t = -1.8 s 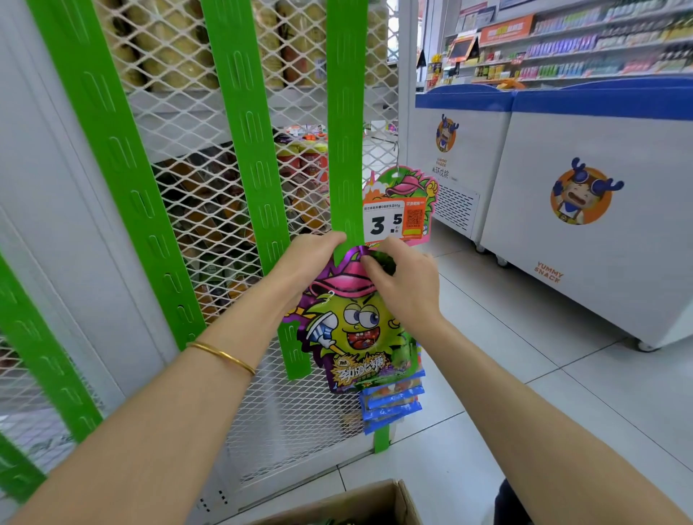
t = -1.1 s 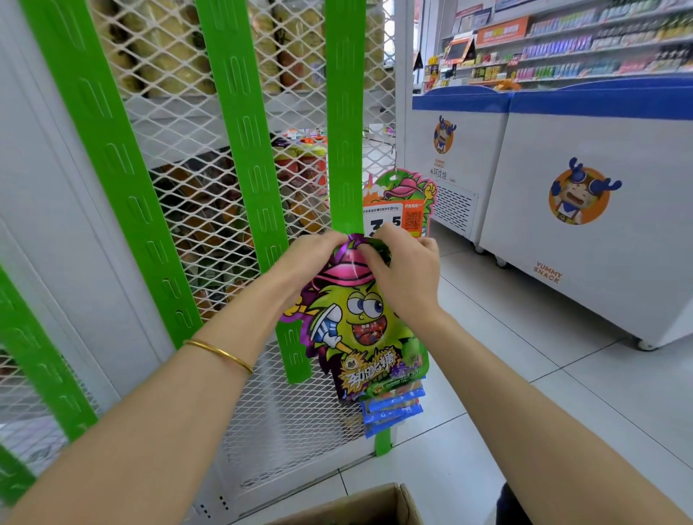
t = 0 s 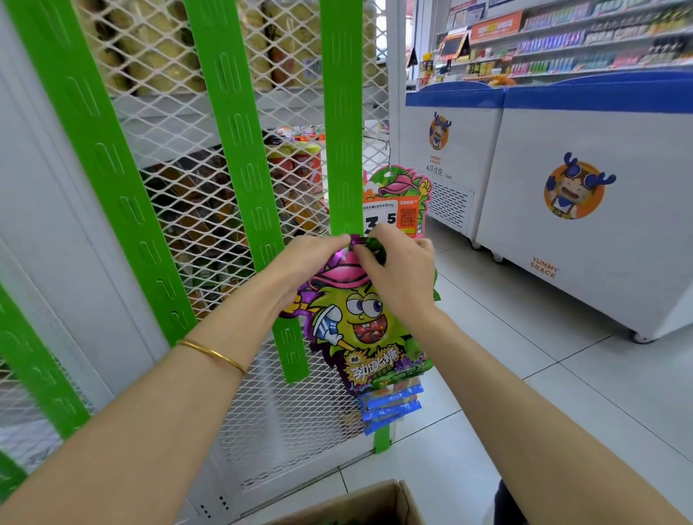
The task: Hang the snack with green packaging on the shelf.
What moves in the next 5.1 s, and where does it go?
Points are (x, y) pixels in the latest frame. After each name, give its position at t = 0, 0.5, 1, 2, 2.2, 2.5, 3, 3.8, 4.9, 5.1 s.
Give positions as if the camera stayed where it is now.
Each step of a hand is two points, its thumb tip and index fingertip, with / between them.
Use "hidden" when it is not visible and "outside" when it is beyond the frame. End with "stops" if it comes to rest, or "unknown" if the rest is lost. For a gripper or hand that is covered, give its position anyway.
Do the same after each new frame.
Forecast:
green and purple cartoon snack packet: (361, 317) (358, 324) (361, 318) (360, 310) (360, 309) (363, 320) (360, 325) (342, 321) (342, 353) (342, 353)
left hand: (361, 231)/(347, 247) (351, 237)/(345, 256) (356, 235)/(351, 250) (347, 253)/(344, 264) (346, 249)/(341, 266) (351, 241)/(354, 266) (347, 244)/(343, 260) (337, 254)/(328, 272) (227, 495)/(241, 471) outside/(227, 508)
right hand: (358, 239)/(371, 247) (356, 250)/(371, 254) (354, 243)/(373, 250) (361, 254)/(362, 249) (355, 245)/(363, 243) (355, 237)/(361, 233) (354, 249)/(359, 246) (365, 271)/(364, 258) outside outside/(290, 517)

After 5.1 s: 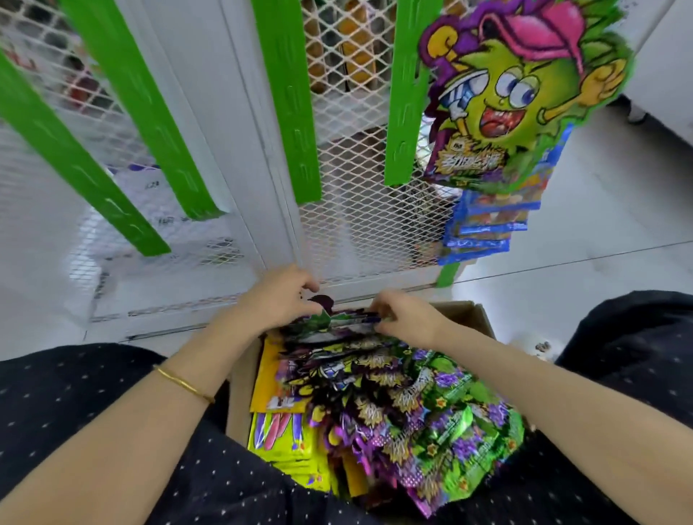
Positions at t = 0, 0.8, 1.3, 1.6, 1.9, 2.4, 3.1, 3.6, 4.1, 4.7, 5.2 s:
green and purple cartoon snack packet: (338, 322) (362, 288) (459, 226) (566, 97) outside outside (569, 47) stops
green and purple cartoon snack packet: hidden hidden hidden hidden hidden hidden (363, 323) (363, 323) (361, 303) (403, 299) (491, 198)
left hand: (320, 303)/(316, 286) (326, 255)/(344, 247) (433, 155)/(499, 132) outside outside outside outside (359, 275)/(367, 271) (318, 269)/(300, 288) (357, 275)/(345, 213) (443, 145)/(466, 61)
right hand: (374, 323)/(373, 305) (428, 232)/(427, 221) (493, 140)/(492, 128) outside outside outside (636, 29)/outside (400, 325)/(403, 312) (390, 276)/(387, 277) (435, 273)/(422, 258) (518, 125)/(515, 104)

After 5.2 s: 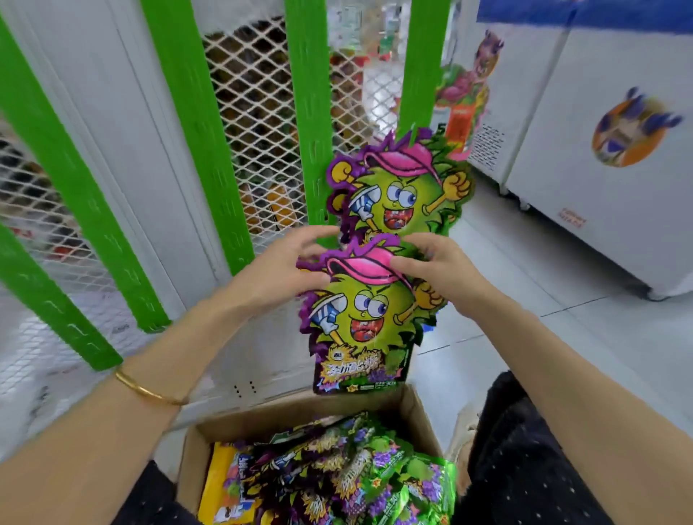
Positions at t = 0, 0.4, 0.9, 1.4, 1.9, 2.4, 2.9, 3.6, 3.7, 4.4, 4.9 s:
green and purple cartoon snack packet: (366, 314) (427, 189) (425, 152) (416, 180) (418, 161) (403, 187) stops
green and purple cartoon snack packet: hidden hidden hidden hidden hidden hidden hidden hidden hidden (290, 438) (294, 405)
left hand: (335, 277)/(345, 225) (412, 71)/(400, 46) (442, 42)/(425, 60) (431, 41)/(415, 64) (425, 38)/(411, 65) (417, 50)/(410, 84) (386, 108)/(397, 93) (354, 223)/(361, 191) (340, 294)/(348, 270) (282, 363)/(288, 355) (273, 380)/(271, 402)
right hand: (386, 259)/(385, 243) (445, 116)/(444, 116) (453, 67)/(453, 70) (438, 94)/(445, 93) (440, 54)/(448, 65) (428, 93)/(445, 106) (418, 105)/(442, 104) (436, 220)/(440, 203) (403, 299)/(401, 289) (326, 419)/(321, 415) (340, 370)/(329, 372)

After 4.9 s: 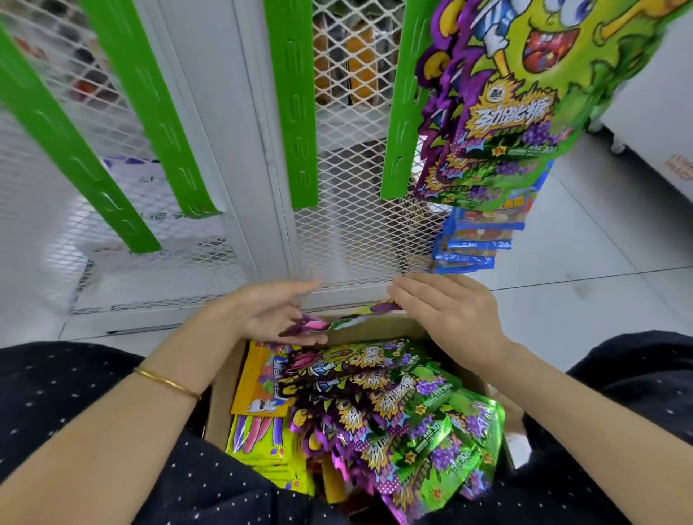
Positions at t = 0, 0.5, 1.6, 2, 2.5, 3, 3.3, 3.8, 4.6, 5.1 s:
green and purple cartoon snack packet: (341, 319) (373, 253) outside outside outside (543, 93) stops
green and purple cartoon snack packet: hidden hidden hidden hidden hidden hidden (338, 360) (355, 329) (402, 275) (551, 56)
left hand: (323, 289)/(316, 312) (367, 239)/(394, 166) outside outside outside (366, 235)/(382, 222) (332, 269)/(347, 261) (313, 286)/(288, 302) (381, 257)/(415, 187) outside
right hand: (408, 289)/(392, 289) (442, 207)/(455, 149) outside outside outside (414, 277)/(415, 273) (367, 374)/(364, 341) (386, 308)/(391, 316) (468, 205)/(459, 193) outside

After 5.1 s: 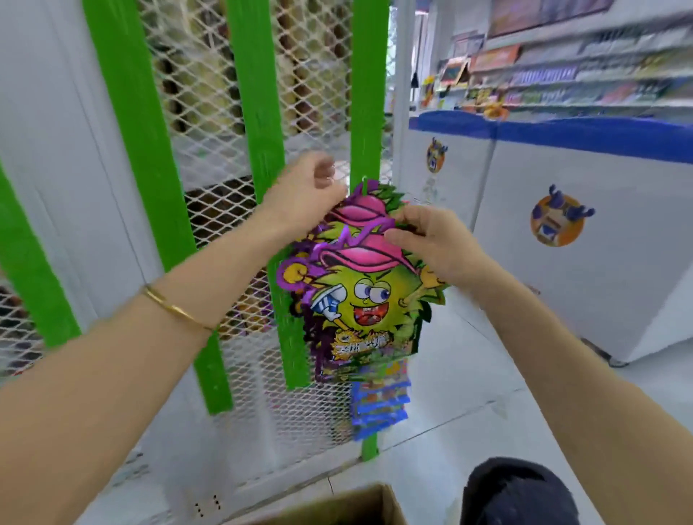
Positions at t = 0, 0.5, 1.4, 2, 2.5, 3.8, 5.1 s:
green and purple cartoon snack packet: (366, 294) (373, 199) (371, 216) (378, 256) stops
green and purple cartoon snack packet: hidden hidden hidden hidden outside (319, 435) (375, 184)
left hand: (346, 187)/(335, 161) (369, 104)/(364, 129) (356, 157)/(349, 127) (252, 486)/(267, 468) (244, 490)/(248, 480) (276, 390)/(295, 369) (371, 53)/(357, 79)
right hand: (382, 233)/(384, 236) (382, 124)/(383, 122) (380, 154)/(403, 142) (310, 512)/(321, 501) outside (352, 355)/(350, 360) (389, 87)/(397, 92)

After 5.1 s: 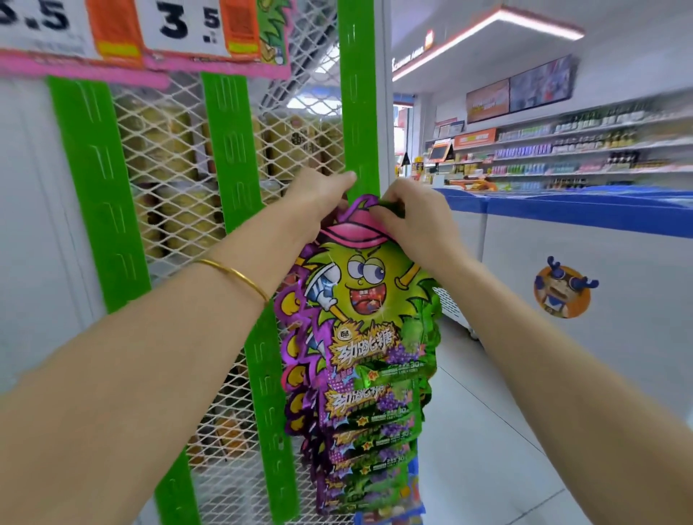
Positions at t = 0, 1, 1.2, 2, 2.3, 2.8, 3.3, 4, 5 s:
green and purple cartoon snack packet: (366, 292) (368, 291) (377, 273) (367, 307) (372, 278) (366, 290) (364, 304) (383, 369) hidden
left hand: (354, 173)/(343, 192) (356, 175)/(342, 188) (355, 169)/(345, 192) (353, 193)/(351, 199) (364, 170)/(355, 184) (357, 167)/(336, 183) (341, 223)/(343, 202) outside outside
right hand: (373, 202)/(382, 206) (362, 201)/(382, 203) (363, 181)/(382, 182) (366, 218)/(379, 219) (368, 183)/(374, 183) (365, 197)/(371, 195) (367, 228)/(389, 216) outside outside

